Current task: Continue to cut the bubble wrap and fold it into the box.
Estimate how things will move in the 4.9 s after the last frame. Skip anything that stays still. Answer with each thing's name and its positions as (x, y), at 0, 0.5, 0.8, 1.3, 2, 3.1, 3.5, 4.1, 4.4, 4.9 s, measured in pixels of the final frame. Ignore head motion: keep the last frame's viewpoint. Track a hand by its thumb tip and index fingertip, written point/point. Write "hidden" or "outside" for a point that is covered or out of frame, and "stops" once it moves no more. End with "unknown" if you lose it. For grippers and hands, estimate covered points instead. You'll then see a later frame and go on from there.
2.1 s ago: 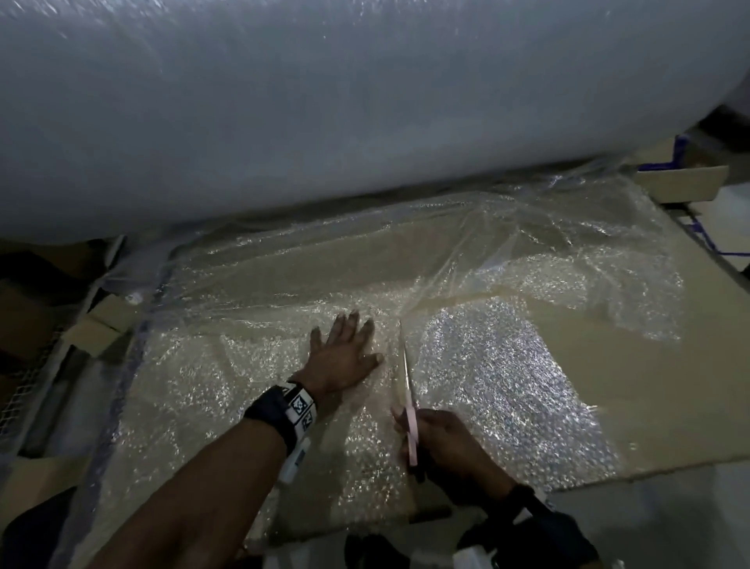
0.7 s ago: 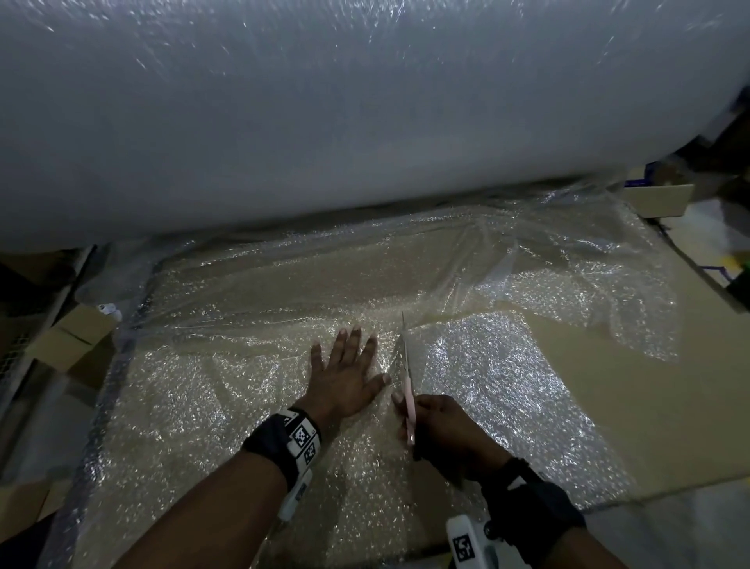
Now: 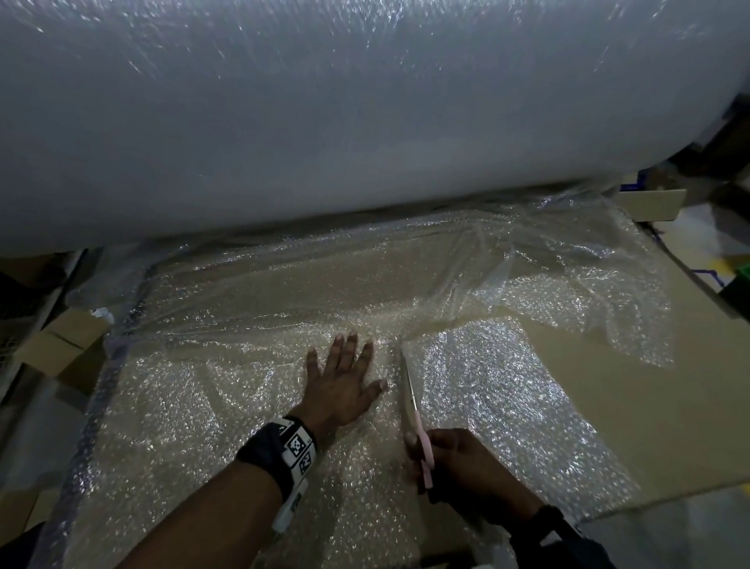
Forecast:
pink-handled scissors: (418, 422) (419, 427) (417, 420) (416, 413) (410, 397) (433, 396) (425, 399) (417, 387) (412, 383) (427, 374)
right hand: (406, 437)/(416, 471) (407, 445)/(413, 472) (407, 449)/(416, 471) (411, 446)/(414, 461) (398, 411)/(401, 440) (424, 413)/(424, 434) (418, 420)/(419, 444) (407, 414)/(412, 433) (408, 413)/(412, 431) (421, 405)/(422, 418)

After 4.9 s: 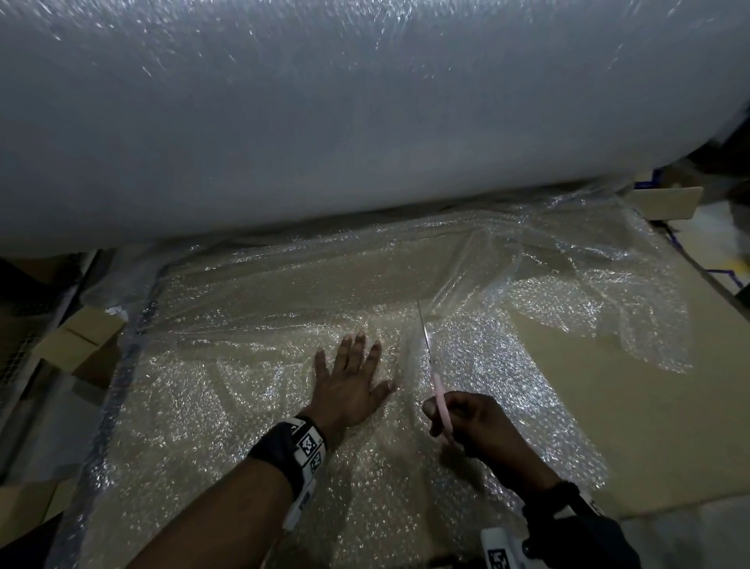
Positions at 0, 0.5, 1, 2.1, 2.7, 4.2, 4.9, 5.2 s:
pink-handled scissors: (435, 377) (588, 383) (588, 372) (583, 370) (595, 363) (602, 368) stops
cut bubble wrap piece: (502, 399) (502, 399) (589, 429) hidden (612, 435) (562, 448) (582, 440) (604, 403)
left hand: (393, 381)/(376, 342) (425, 356)/(398, 326) (411, 337)/(408, 341) (634, 285)/(639, 276) (414, 341)/(414, 338) (500, 398)/(490, 366) (500, 376)/(540, 313) (502, 333)/(497, 318)
right hand: (428, 408)/(429, 421) (581, 423)/(611, 444) (615, 403)/(619, 401) (613, 379)/(636, 403) (627, 370)/(614, 407) (569, 391)/(565, 391) (559, 384)/(541, 375) (604, 354)/(591, 332)

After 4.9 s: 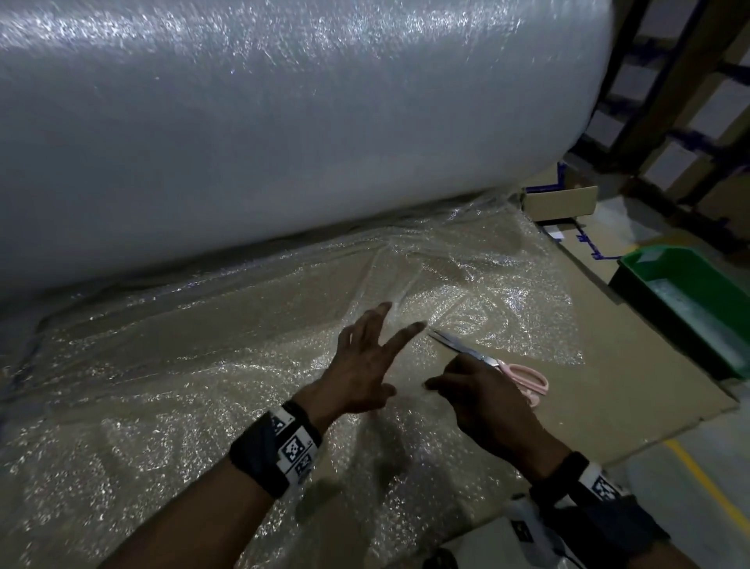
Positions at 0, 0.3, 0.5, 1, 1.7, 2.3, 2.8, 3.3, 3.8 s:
cut bubble wrap piece: (404, 452) (410, 416) (417, 359) (460, 297) (607, 240) (613, 249) (615, 222) (540, 270) (617, 242)
left hand: (394, 389)/(419, 324) (386, 349)/(381, 335) (374, 307)/(367, 290) (422, 203)/(420, 206) (541, 152)/(544, 127) (580, 202)/(570, 207) (494, 150)/(496, 150) (435, 224)/(435, 221) (604, 241)/(569, 179)
right hand: (440, 390)/(423, 384) (469, 357)/(452, 339) (493, 326)/(487, 302) (544, 314)/(537, 289) (690, 228)/(679, 217) (646, 223)/(649, 217) outside/(736, 108) (625, 203)/(616, 213) (661, 178)/(646, 186)

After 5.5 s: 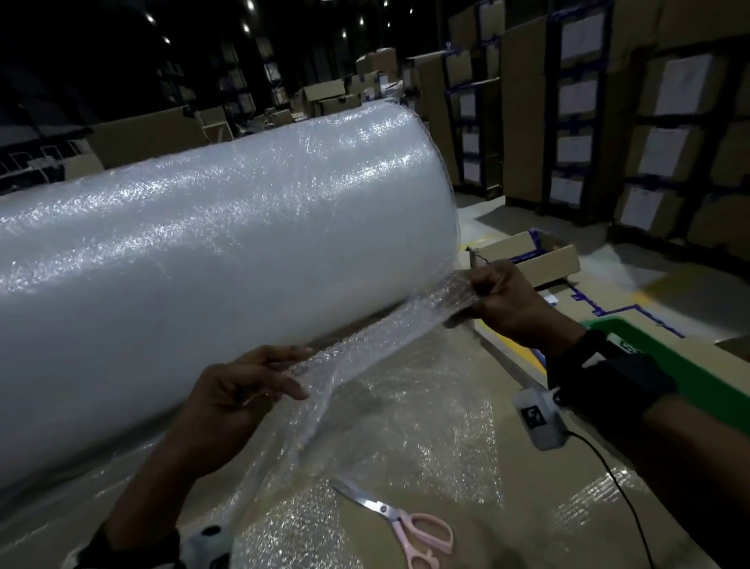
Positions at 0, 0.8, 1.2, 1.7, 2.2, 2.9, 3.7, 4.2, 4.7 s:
cut bubble wrap piece: (357, 358) (394, 360) (394, 381) (381, 380) (374, 385) (362, 394) (361, 406) (345, 397) (343, 394)
left hand: (275, 399)/(301, 406) (380, 333)/(378, 331) (378, 364)/(370, 343) (336, 358)/(317, 327) (340, 346)/(328, 345) (326, 346)/(310, 359) (326, 370)/(315, 369) (295, 379)/(302, 337) (327, 387)/(323, 381)
right hand: (444, 308)/(434, 296) (459, 258)/(457, 242) (435, 347)/(429, 333) (431, 342)/(431, 343) (418, 341)/(421, 341) (401, 344)/(385, 346) (376, 362)/(380, 363) (381, 360)/(384, 354) (382, 361)/(383, 352)

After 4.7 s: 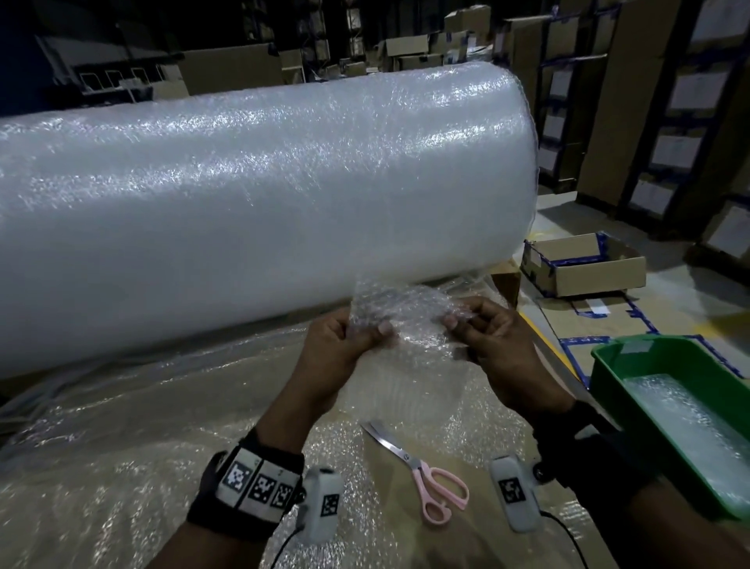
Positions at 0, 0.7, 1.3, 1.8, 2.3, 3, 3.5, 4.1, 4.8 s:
cut bubble wrap piece: (404, 340) (414, 348) (392, 355) (496, 361) (726, 395) (723, 432) (704, 427) (684, 392) hidden
left hand: (394, 329)/(388, 325) (381, 367)/(369, 356) (320, 325)/(338, 336) (431, 333)/(427, 321) (662, 317)/(649, 307) (681, 374)/(671, 348) (696, 422)/(671, 397) (475, 417)/(461, 408) outside
right hand: (446, 319)/(447, 311) (445, 282)/(447, 279) (464, 305)/(460, 318) (563, 326)/(557, 334) outside outside (713, 465)/(705, 446) (563, 455)/(555, 437) (268, 552)/(272, 523)

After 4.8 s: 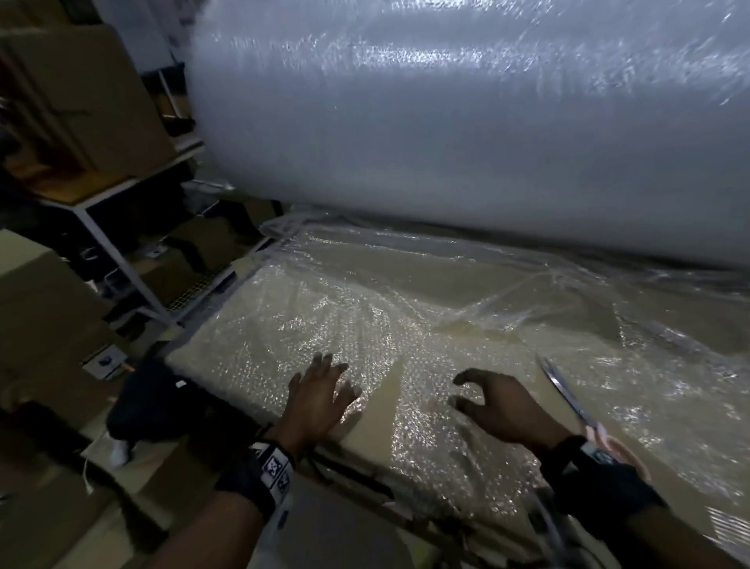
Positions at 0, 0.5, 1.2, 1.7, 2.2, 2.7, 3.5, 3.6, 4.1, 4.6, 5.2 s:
cut bubble wrap piece: (463, 422) (463, 422) (463, 412) (455, 419) (343, 260) (345, 344) (340, 352) stops
left hand: (359, 385)/(346, 366) (340, 322)/(339, 302) (351, 352)/(364, 314) (364, 359)/(378, 329) (301, 251)/(351, 284) (314, 320)/(318, 315) (310, 320)/(313, 311) (310, 322)/(312, 313) (309, 325)/(311, 314) (335, 348)/(336, 312) (345, 305)/(351, 281)
right hand: (451, 400)/(453, 384) (406, 284)/(409, 279) (474, 376)/(513, 383) (473, 401)/(491, 410) (362, 247)/(372, 234) (370, 337)/(379, 345) (373, 391)/(390, 379) (374, 393)/(389, 380) (371, 394)/(390, 383) (362, 349)/(397, 330) (348, 362)/(390, 327)

